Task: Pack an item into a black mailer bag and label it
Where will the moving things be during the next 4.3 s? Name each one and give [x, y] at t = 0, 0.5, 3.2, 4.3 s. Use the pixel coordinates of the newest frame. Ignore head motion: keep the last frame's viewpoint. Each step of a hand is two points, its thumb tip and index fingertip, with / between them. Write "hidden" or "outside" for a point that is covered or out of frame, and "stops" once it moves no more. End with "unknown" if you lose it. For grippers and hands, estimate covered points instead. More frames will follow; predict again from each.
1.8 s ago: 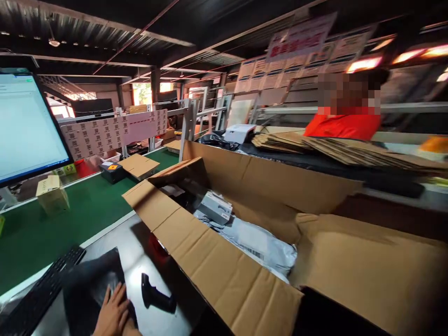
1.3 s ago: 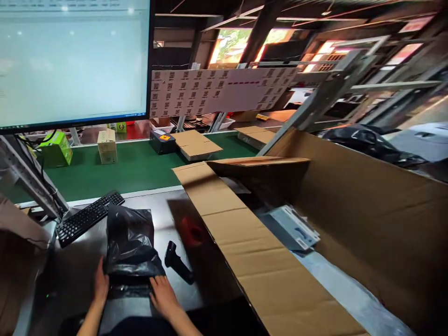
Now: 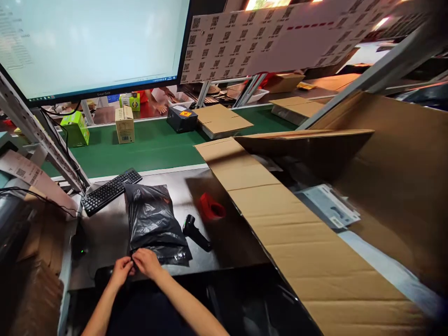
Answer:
left hand: [136, 263]/[134, 267] [138, 263]/[136, 267] [112, 239]/[118, 226] [120, 244]/[135, 239]
right hand: [134, 259]/[133, 260] [135, 261]/[133, 259] [230, 281]/[218, 263] [182, 249]/[168, 239]

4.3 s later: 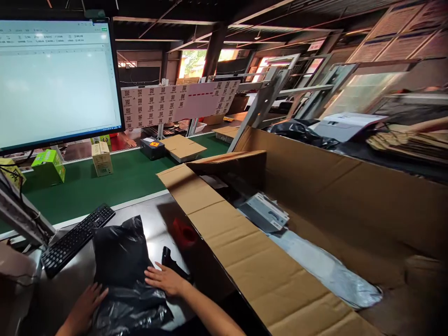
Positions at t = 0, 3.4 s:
black plastic mailer bag: [127, 275] [120, 251]
left hand: [90, 305]/[108, 292] [88, 242]/[90, 245]
right hand: [161, 291]/[144, 281] [150, 240]/[151, 243]

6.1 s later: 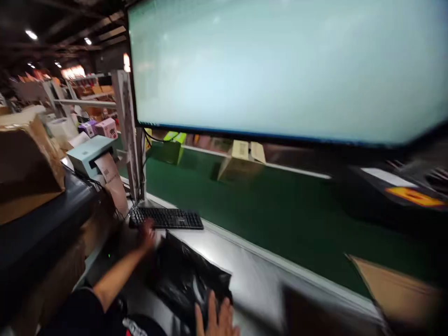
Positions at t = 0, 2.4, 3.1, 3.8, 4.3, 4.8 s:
black plastic mailer bag: [188, 278] [190, 291] [188, 277] stops
white shipping label: [106, 166] [116, 164] [176, 303] [190, 290] [185, 286] [188, 287]
left hand: [154, 236]/[159, 232] [119, 174]/[122, 175] [166, 289]/[161, 285] [178, 277]/[179, 261] [175, 290]/[181, 273] [172, 308]/[183, 291]
right hand: [197, 316]/[208, 302] outside/[194, 330] [197, 321]/[199, 322] [212, 316]/[215, 314] [195, 299]/[206, 288] [194, 307]/[210, 299]

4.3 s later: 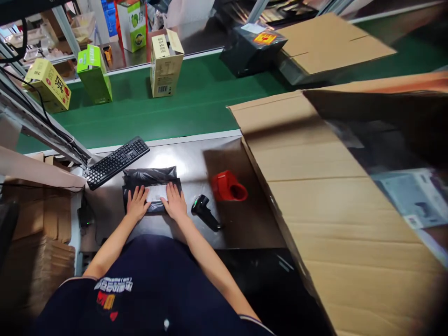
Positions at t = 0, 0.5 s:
left hand: [149, 203]/[148, 190] [153, 213]/[155, 198]

